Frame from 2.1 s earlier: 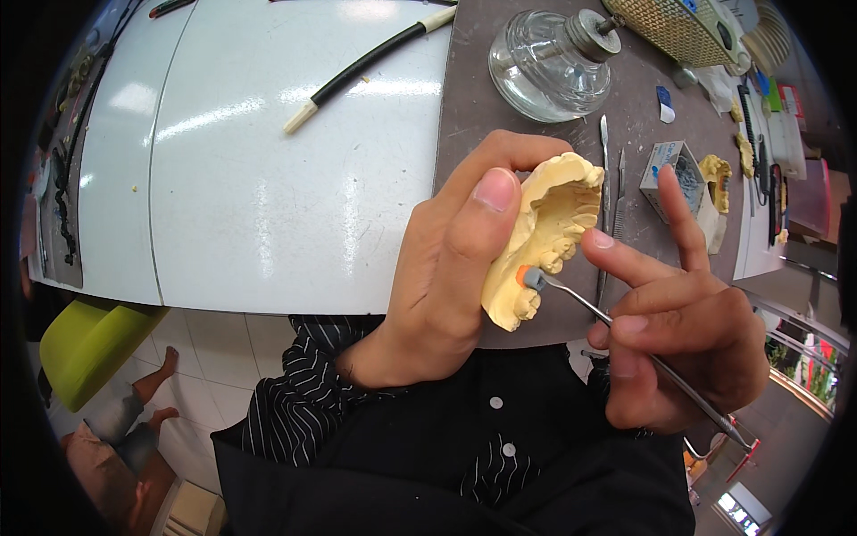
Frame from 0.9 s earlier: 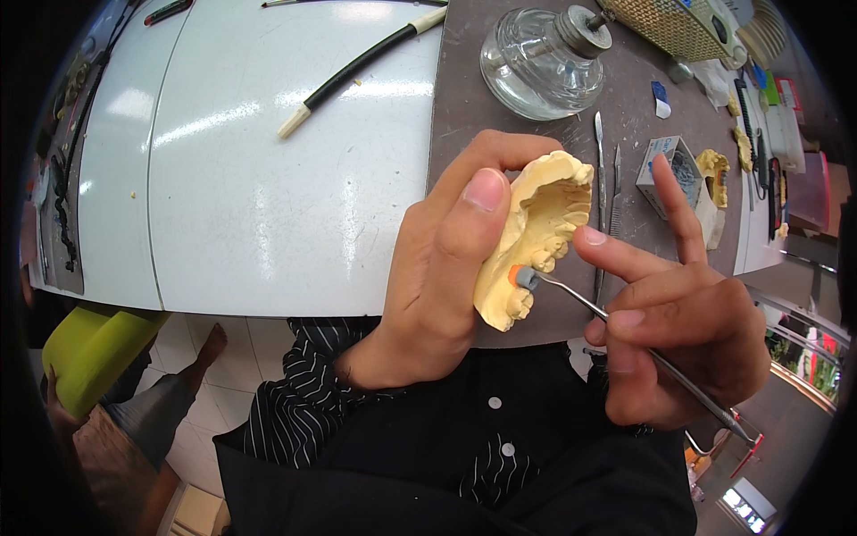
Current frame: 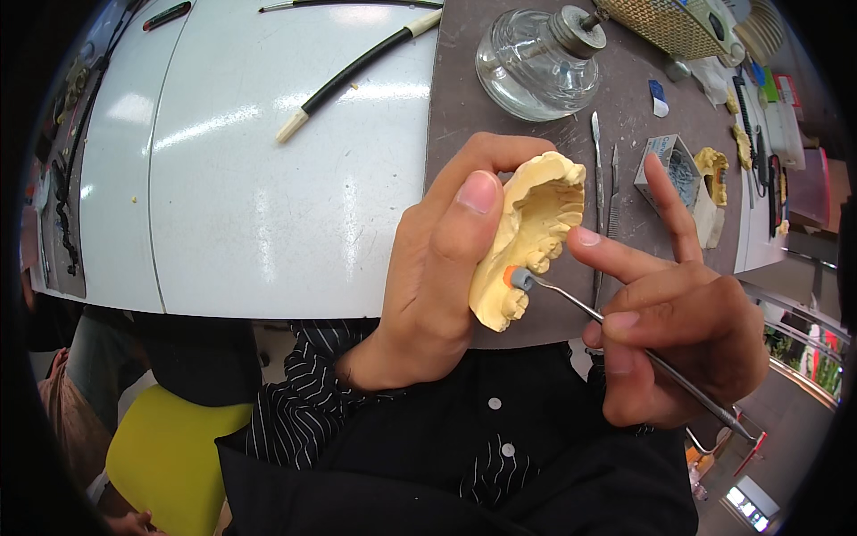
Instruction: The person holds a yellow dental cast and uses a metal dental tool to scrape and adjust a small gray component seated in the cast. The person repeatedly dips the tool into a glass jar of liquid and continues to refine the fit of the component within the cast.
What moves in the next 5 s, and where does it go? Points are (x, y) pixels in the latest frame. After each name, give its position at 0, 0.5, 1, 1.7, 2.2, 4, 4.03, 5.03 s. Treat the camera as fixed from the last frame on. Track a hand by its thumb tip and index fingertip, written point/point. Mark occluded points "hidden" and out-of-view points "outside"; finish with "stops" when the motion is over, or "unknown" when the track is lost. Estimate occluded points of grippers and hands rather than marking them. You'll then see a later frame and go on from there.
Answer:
yellow dental cast with gray crown: (528, 239) (526, 238) (526, 239) (524, 240) (520, 239) (535, 229) (546, 232) (654, 449)
metal dental tool with curved tips: (648, 352) (647, 351) (647, 350) (651, 349) (645, 353) (742, 333) (740, 334) (671, 288)
left hand: (469, 160)/(542, 175) (470, 161)/(540, 172) (470, 160)/(541, 171) (472, 162)/(542, 169) (465, 159)/(538, 170) (488, 226)/(510, 133) (502, 240)/(514, 132) (611, 506)/(576, 484)
right hand: (618, 336)/(621, 338) (621, 331)/(631, 326) (614, 331)/(616, 331) (631, 323)/(633, 322) (617, 327)/(614, 333) (743, 301)/(759, 278) (739, 299)/(756, 279) (669, 246)/(682, 234)

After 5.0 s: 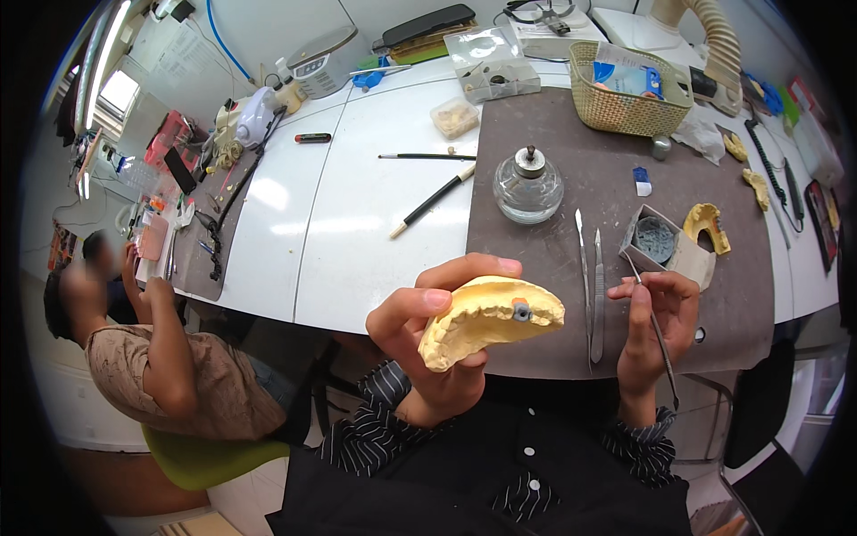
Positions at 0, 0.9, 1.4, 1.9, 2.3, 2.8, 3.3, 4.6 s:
yellow dental cast with gray crown: (490, 316) (459, 320) (462, 309) (473, 310) (479, 306) (473, 328) (461, 325) (450, 296)
left hand: (487, 377)/(429, 287) (463, 373)/(406, 303) (479, 355)/(410, 291) (498, 346)/(427, 297) (508, 339)/(436, 301) (502, 352)/(425, 321) (477, 359)/(412, 317) (450, 351)/(404, 274)

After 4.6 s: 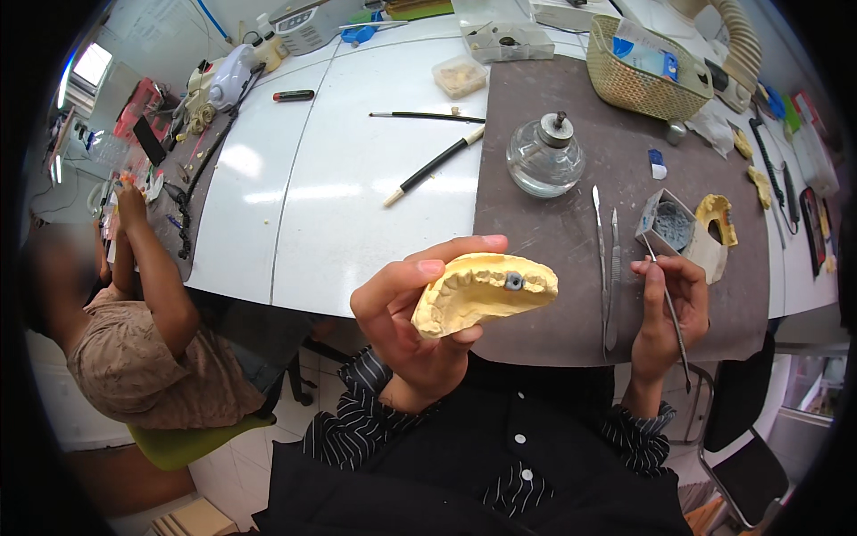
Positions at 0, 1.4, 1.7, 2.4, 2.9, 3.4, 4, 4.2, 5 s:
yellow dental cast with gray crown: (483, 291) (474, 284) (472, 302) (471, 320) (481, 310) (496, 317) (484, 254) (485, 243) (488, 255)
metal dental tool with curved tips: (671, 311) (612, 273) (624, 283) stops
straight metal wax carver with flat blade: (604, 269) (604, 269) (605, 270) (660, 267) (684, 284) (642, 293) (579, 276) (579, 269) (579, 269)
left hand: (486, 361)/(420, 260) (429, 253)/(481, 237) (418, 279)/(474, 249) (418, 290)/(489, 266) (444, 272)/(520, 278) (468, 273)/(543, 296) (466, 225)/(518, 242) (469, 213)/(516, 229) (474, 221)/(521, 241)
right hand: (654, 271)/(663, 261) (598, 265)/(616, 255) (608, 258)/(624, 253) (663, 261)/(657, 228) (716, 280)/(682, 252) (627, 258)/(617, 230) (593, 262)/(580, 238) (620, 259)/(619, 241) (627, 283)/(640, 285)

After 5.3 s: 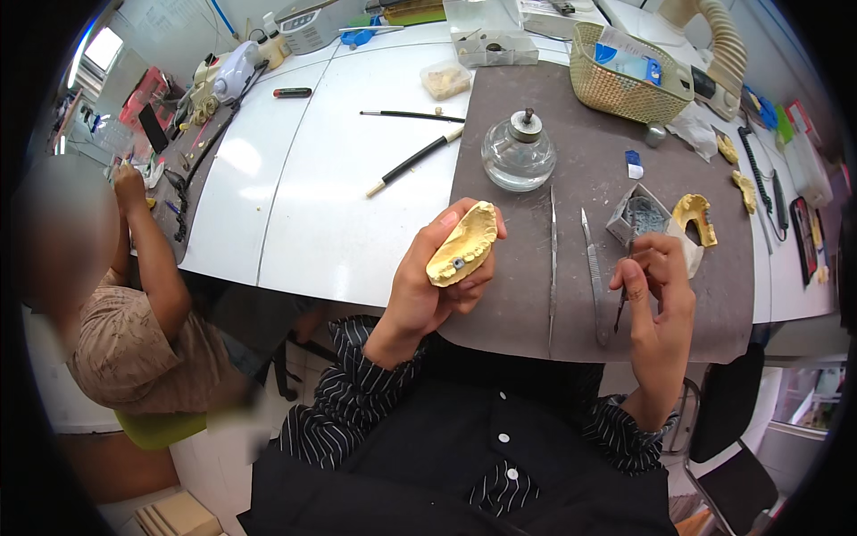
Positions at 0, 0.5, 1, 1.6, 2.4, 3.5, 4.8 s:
yellow dental cast with gray crown: (462, 245) (472, 254) (497, 262) (499, 275) (496, 258) (477, 255) (503, 256)
metal dental tool with curved tips: (627, 288) (655, 275) (590, 343) (566, 320) (606, 167) (600, 212) (659, 169)
left hand: (448, 207)/(497, 234) (457, 216)/(507, 245) (480, 220)/(527, 246) (483, 220)/(527, 254) (487, 206)/(536, 254) (476, 213)/(506, 252) (494, 203)/(540, 248)
right hand: (636, 260)/(637, 255) (704, 320)/(665, 281) (548, 318)/(561, 292) (564, 320)/(577, 283) (584, 138)/(589, 135) (575, 158)/(593, 150) (652, 151)/(648, 121)

